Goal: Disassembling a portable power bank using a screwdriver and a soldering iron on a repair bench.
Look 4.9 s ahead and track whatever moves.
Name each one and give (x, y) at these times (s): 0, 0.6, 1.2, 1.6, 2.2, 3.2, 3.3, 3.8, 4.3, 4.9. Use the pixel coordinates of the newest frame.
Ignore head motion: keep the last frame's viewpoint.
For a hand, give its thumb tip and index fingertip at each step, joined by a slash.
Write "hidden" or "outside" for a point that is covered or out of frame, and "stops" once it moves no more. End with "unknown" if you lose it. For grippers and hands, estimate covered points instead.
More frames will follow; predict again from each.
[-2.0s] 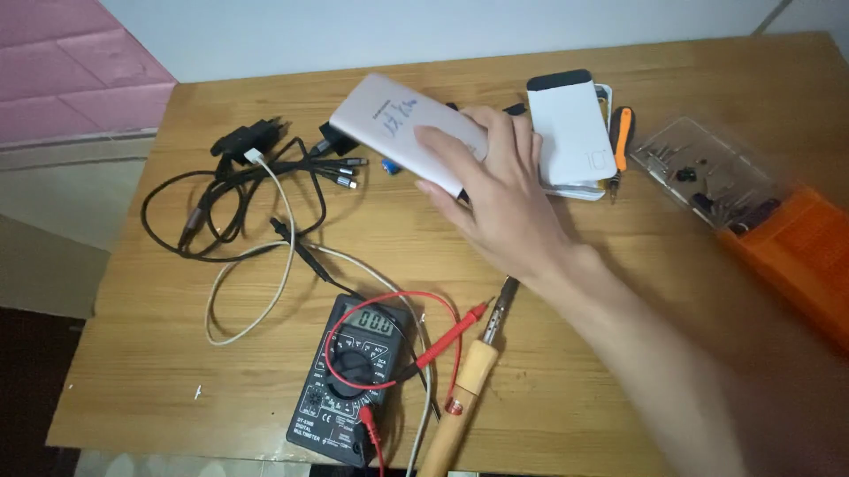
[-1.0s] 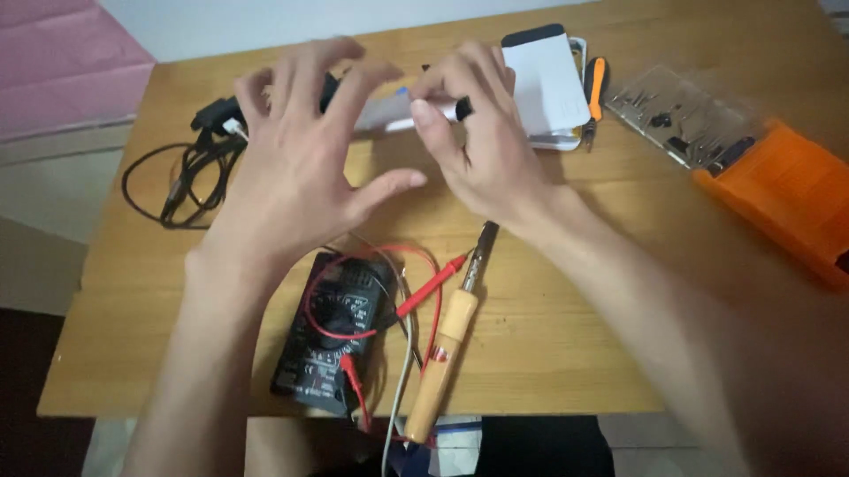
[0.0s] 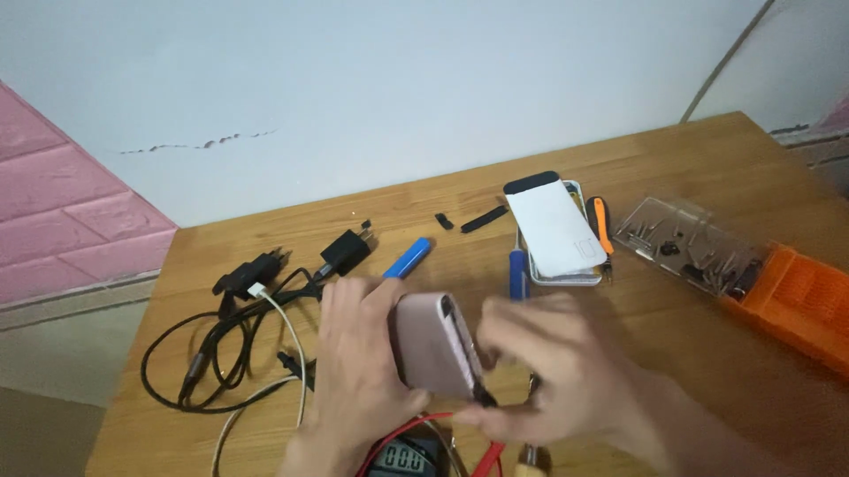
rose-gold power bank: (431, 347) (420, 360) (400, 351) (398, 354) (384, 359) (350, 357) (355, 356) (369, 336) (410, 338) (368, 353)
small black plastic end-cap fragment: (486, 399) hidden hidden (437, 394) (430, 411) (432, 387) (437, 384) (451, 358) (458, 377) (468, 354)
left hand: (436, 347)/(413, 285) (452, 356)/(406, 286) (416, 331)/(370, 281) (390, 303)/(363, 298) (384, 311)/(358, 297) (374, 286)/(313, 329) (374, 286)/(321, 328) (369, 292)/(362, 317) (409, 333)/(396, 276) (377, 319)/(356, 284)
right hand: (461, 408)/(473, 360) (457, 412)/(461, 417) (467, 342)/(448, 462) (437, 407)/(433, 458) (426, 455)/outside (460, 399)/(449, 445) (456, 398)/(449, 445) (461, 371)/(473, 416) (464, 400)/(483, 432) (468, 375)/(487, 384)

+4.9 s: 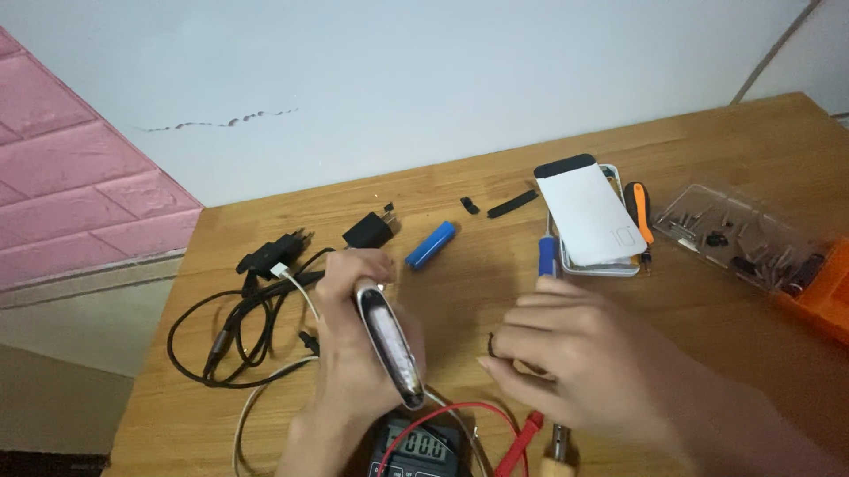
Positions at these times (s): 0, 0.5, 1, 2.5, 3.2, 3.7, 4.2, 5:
rose-gold power bank: (387, 342) (385, 372) (413, 384) (443, 372) (450, 380) (446, 384) (458, 380) (446, 393)
small black plastic end-cap fragment: (492, 346) (475, 361) hidden hidden hidden hidden hidden hidden
left hand: (397, 307)/(376, 270) (394, 308)/(362, 297) (432, 341)/(418, 299) (462, 442)/(483, 293) (468, 449)/(486, 297) (478, 424)/(483, 294) (474, 406)/(483, 295) (480, 392)/(501, 358)
right hand: (492, 368)/(513, 378) (487, 387)/(484, 381) (485, 414)/(496, 403) (483, 451)/(458, 416) (484, 440)/(469, 414) (484, 444)/(474, 408) (508, 363)/(492, 326) (495, 436)/(498, 393)

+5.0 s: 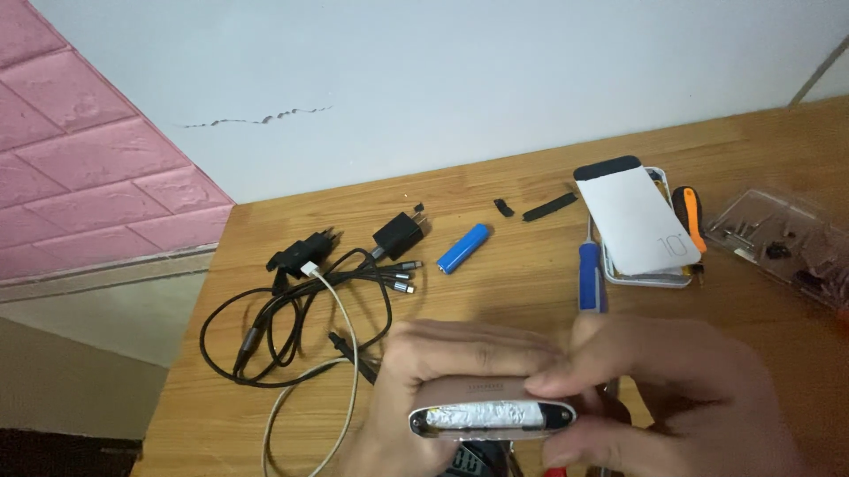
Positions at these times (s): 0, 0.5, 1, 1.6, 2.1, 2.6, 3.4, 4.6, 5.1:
rose-gold power bank: (491, 408) (485, 399) (488, 404) (472, 420) (470, 419) (470, 420) (475, 412) stops
left hand: (532, 411)/(554, 374) (522, 386)/(537, 384) (527, 405)/(549, 387) (537, 438)/(547, 412) (535, 444)/(541, 413) (536, 442)/(542, 415) (534, 426)/(543, 408) (531, 434)/(541, 408) (536, 437)/(542, 410)
right hand: (542, 455)/(548, 411) (545, 455)/(538, 408) (544, 471)/(538, 414) (553, 471)/(522, 444) (565, 464)/(517, 453) (574, 459)/(525, 449) outside/(522, 434) stops

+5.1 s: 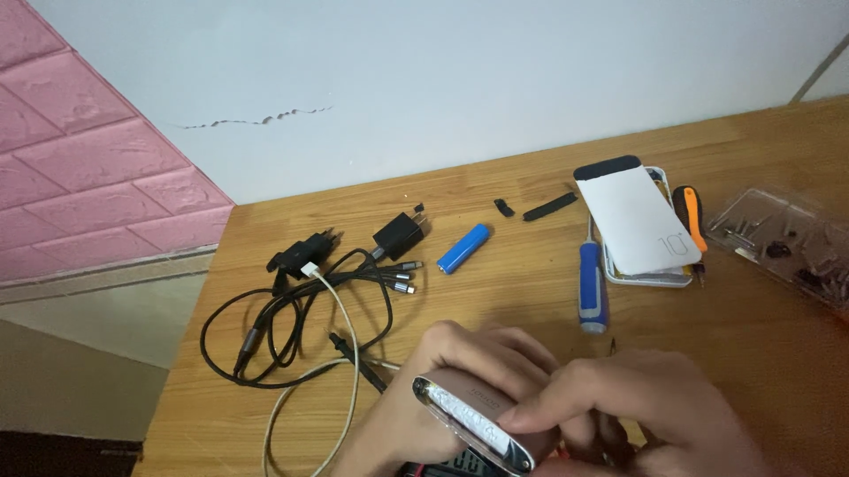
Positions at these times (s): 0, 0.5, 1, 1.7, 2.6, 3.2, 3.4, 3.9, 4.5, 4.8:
rose-gold power bank: (476, 416) (477, 415) (476, 417) (489, 386) (427, 345) (380, 307) (310, 310) (268, 324) (402, 335) (415, 318)
blue-handled screwdriver: (590, 276) (590, 276) (590, 276) (590, 276) (590, 276) (590, 266) (590, 271) (606, 305) (606, 305) (566, 252)
left hand: (537, 439)/(543, 413) (535, 440)/(546, 410) (538, 437)/(544, 412) (552, 402)/(533, 337) (470, 336)/(436, 272) (414, 273)/(367, 253) (255, 273)/(277, 267) (223, 295)/(204, 270) (467, 304)/(373, 256) (514, 326)/(383, 251)
right hand: outside/(524, 441) outside/(528, 441) outside/(524, 444) (519, 431)/(524, 374) (588, 298)/(580, 260) (587, 308)/(608, 312) (572, 302)/(609, 279) (504, 383)/(479, 377) (540, 239)/(532, 220) (571, 270)/(587, 262)

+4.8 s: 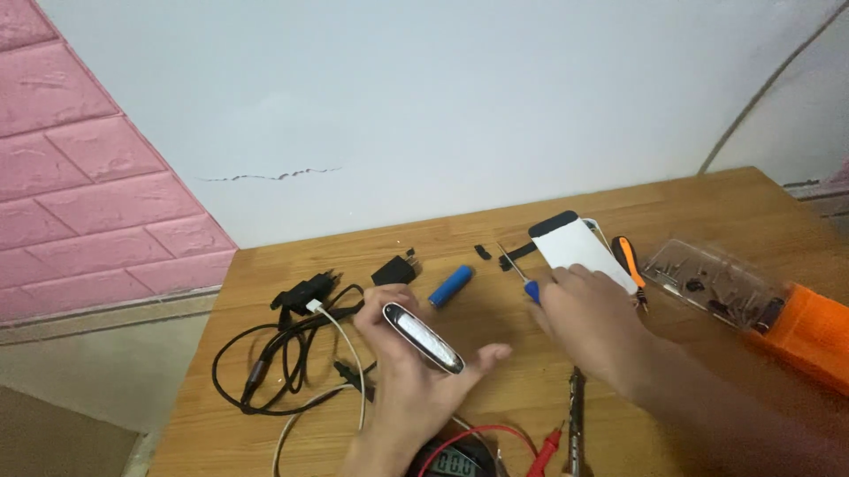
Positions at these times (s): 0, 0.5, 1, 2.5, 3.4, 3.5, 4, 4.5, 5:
rose-gold power bank: (422, 339) (454, 314) (499, 343) (475, 350) (486, 354) (486, 348) (490, 348) (490, 343) (504, 375)
blue-handled screwdriver: (533, 290) (552, 271) (581, 274) (525, 321) (566, 300) (568, 294) (581, 291) (580, 283) (590, 316)
left hand: (497, 345)/(398, 288) (477, 335)/(444, 304) (525, 351)/(540, 304) (503, 367)/(529, 340) (517, 363)/(530, 346) (518, 362)/(532, 341) (521, 360)/(537, 333) (519, 361)/(539, 327) (526, 383)/(548, 345)
right hand: (538, 310)/(551, 304) (565, 296)/(561, 294) (578, 331)/(584, 323) (556, 356)/(574, 365) (547, 354)/(590, 376) (543, 345)/(587, 373) (535, 345)/(580, 373) (537, 339)/(578, 369) (568, 364)/(604, 388)

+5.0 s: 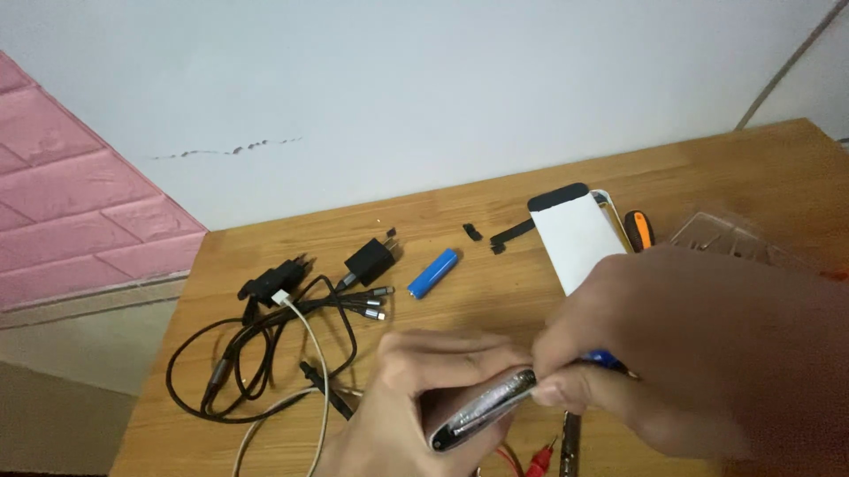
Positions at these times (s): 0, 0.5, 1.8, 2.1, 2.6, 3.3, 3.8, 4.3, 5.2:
rose-gold power bank: (479, 409) (487, 416) (448, 396) (444, 389) (434, 387) (433, 397) (444, 406) (442, 392) (453, 392)
blue-handled screwdriver: (590, 360) (543, 401) (488, 397) (490, 401) (485, 392) (482, 402) (493, 401) (496, 387) (550, 354)
left hand: (509, 418)/(537, 370) (510, 443)/(545, 378) (477, 408)/(511, 364) (469, 408)/(508, 353) (463, 406)/(500, 360) (462, 415)/(506, 378) (475, 426)/(514, 392) (469, 404)/(504, 367) (475, 407)/(510, 363)
right hand: (564, 391)/(612, 425) (606, 423)/(597, 426) (570, 398)/(565, 402) (540, 435)/(553, 424) (542, 409)/(556, 405) (546, 419)/(565, 414) (548, 417)/(568, 420) (510, 406)/(574, 460) (515, 402)/(543, 426)

